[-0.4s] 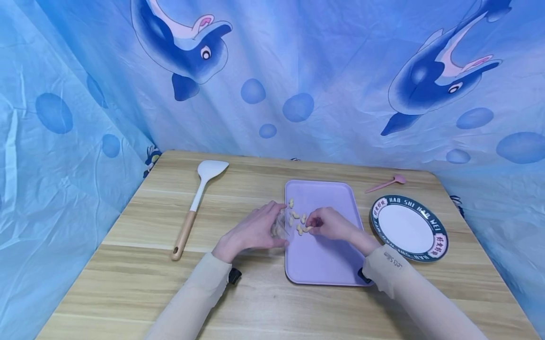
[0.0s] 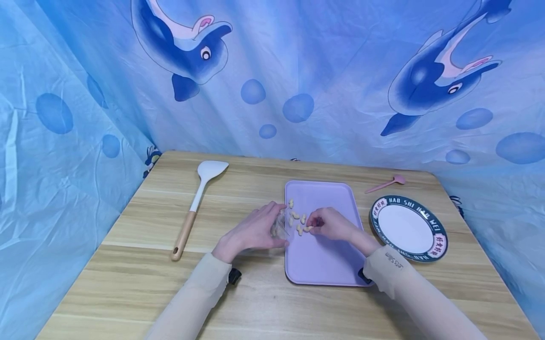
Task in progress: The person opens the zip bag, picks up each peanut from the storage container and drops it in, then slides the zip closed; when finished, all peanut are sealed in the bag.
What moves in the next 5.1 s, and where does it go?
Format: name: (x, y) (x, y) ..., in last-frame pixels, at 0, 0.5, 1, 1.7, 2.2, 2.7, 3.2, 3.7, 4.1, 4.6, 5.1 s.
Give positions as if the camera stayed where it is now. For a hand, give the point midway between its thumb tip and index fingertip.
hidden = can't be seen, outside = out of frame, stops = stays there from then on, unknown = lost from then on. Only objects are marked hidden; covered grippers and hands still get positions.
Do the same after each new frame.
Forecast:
peanut in shell: (308, 229) (310, 222) (301, 218) (290, 227) hidden hidden hidden hidden hidden hidden hidden
right hand: (306, 232) (308, 225) (297, 220) (288, 225) (288, 223) (292, 219) (298, 210) (300, 216) stops

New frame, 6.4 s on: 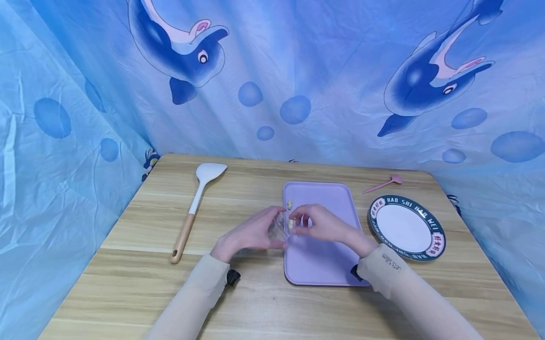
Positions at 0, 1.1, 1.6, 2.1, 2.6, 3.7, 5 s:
peanut in shell: (298, 232) (298, 232) (298, 232) (298, 231) (298, 229) (298, 222) (287, 223)
right hand: (285, 228) (296, 216) (297, 217) (294, 229) (292, 235) (293, 227) (280, 226)

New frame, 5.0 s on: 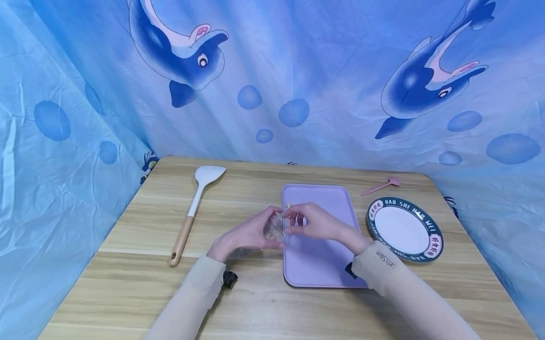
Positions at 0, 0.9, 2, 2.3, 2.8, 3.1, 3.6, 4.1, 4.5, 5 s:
peanut in shell: (292, 218) (292, 218) (292, 218) (292, 218) (292, 218) (297, 213) (297, 215) (285, 225) (279, 231) hidden
right hand: (279, 228) (283, 225) (288, 220) (286, 219) (287, 220) (291, 217) (291, 219) (281, 230) (282, 229) (285, 226)

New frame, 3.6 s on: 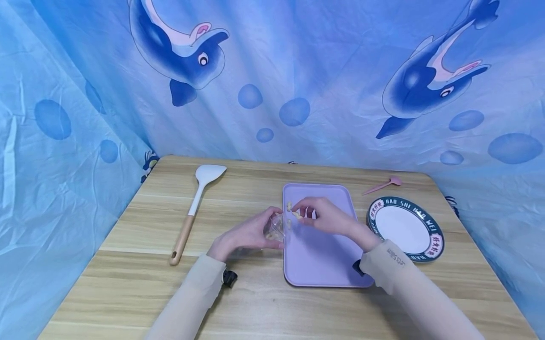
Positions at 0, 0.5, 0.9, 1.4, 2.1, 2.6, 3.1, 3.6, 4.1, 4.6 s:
peanut in shell: (297, 215) (285, 225) (280, 230) hidden hidden hidden hidden hidden hidden hidden
peanut in shell: (289, 207) (289, 207) (289, 207) (289, 207) (289, 207) (290, 207) (290, 206) (294, 207) (290, 220) (284, 228)
right hand: (292, 218) (281, 229) (283, 229) (286, 225) (289, 209) (285, 209) (284, 208) (289, 210) (285, 224) (282, 227)

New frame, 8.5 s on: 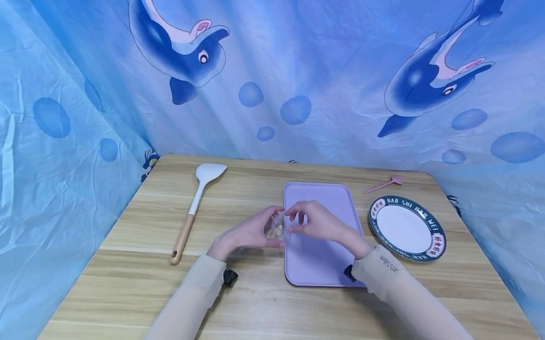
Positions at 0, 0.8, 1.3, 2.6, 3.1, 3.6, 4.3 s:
clear zip bag: (274, 229) (274, 226) (271, 226) (264, 248) (266, 246) stops
left hand: (280, 228) (279, 225) (276, 221) (269, 227) (267, 227) (267, 221) (270, 220)
right hand: (281, 225) (280, 226) (273, 232) (276, 229) (278, 221) (279, 212) (275, 220)

